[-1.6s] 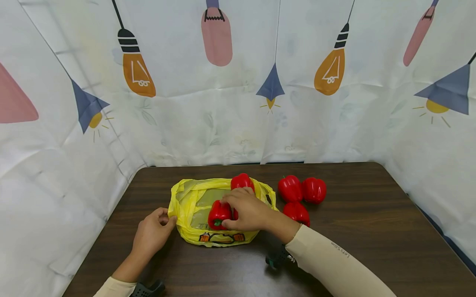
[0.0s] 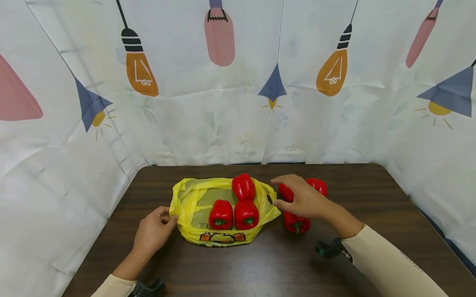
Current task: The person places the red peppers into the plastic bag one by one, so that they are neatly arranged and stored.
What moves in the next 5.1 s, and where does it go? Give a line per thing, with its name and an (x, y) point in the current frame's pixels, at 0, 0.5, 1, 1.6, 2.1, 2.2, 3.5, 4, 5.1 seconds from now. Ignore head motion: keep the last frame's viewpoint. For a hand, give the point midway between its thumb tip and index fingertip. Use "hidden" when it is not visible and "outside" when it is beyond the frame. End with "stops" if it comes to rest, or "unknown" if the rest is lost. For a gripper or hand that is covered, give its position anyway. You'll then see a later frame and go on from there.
red bell pepper: (318, 186) (318, 186) (318, 186) (315, 191) (315, 190) (315, 190) (317, 181) (308, 175) (283, 172)
right hand: (267, 195) (285, 191) (301, 190) (310, 191) (312, 193) (313, 193) (317, 183) (308, 178) (280, 175)

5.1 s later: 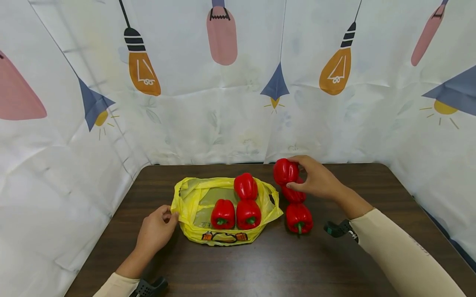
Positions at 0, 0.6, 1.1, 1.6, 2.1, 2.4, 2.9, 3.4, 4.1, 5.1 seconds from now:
red bell pepper: (286, 172) (275, 171) (266, 173) (257, 172) (250, 173) (243, 175) (235, 178) (229, 181) (222, 184) (228, 188)
right hand: (282, 175) (271, 174) (262, 174) (252, 175) (243, 175) (237, 176) (228, 179) (221, 181) (214, 185) (222, 189)

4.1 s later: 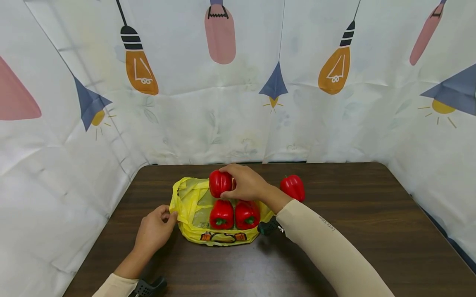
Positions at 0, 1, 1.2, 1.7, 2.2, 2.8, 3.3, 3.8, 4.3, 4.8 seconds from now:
right hand: (212, 185) (221, 189) (223, 188) (237, 186) (250, 189) (265, 198) (277, 204) (285, 210) (291, 214) (293, 217)

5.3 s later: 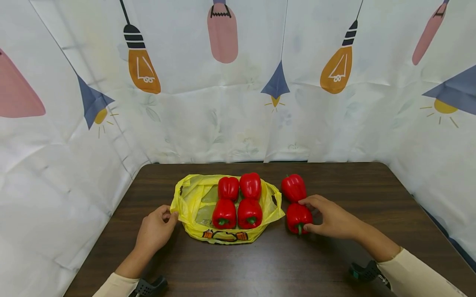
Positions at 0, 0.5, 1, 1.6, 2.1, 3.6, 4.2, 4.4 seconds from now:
red bell pepper: (299, 219) (299, 223) (298, 225) (291, 213) (288, 205) (254, 199) (242, 198) (238, 200)
right hand: (296, 218) (296, 222) (294, 224) (288, 213) (286, 204) (250, 199) (237, 200) (233, 200)

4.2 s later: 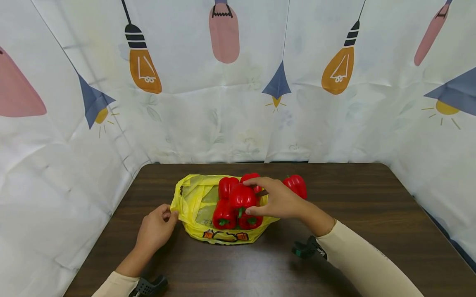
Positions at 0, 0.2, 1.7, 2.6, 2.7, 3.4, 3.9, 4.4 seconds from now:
red bell pepper: (243, 199) (239, 200) (212, 204) (201, 207) (201, 207) (198, 214) (200, 210) (201, 209)
right hand: (238, 200) (233, 200) (205, 204) (194, 207) (194, 208) (191, 214) (198, 211) (216, 205)

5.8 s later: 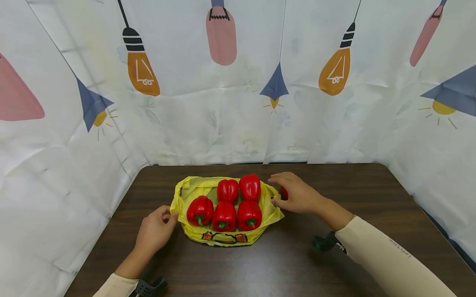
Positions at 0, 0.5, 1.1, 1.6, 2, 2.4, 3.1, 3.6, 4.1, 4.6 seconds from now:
red bell pepper: (285, 192) (285, 192) (290, 190) (292, 191) (291, 190) (291, 188) (286, 172) (276, 168) (261, 166) (247, 169)
right hand: (264, 193) (277, 191) (284, 192) (288, 193) (288, 193) (286, 191) (280, 176) (269, 171) (254, 170) (240, 172)

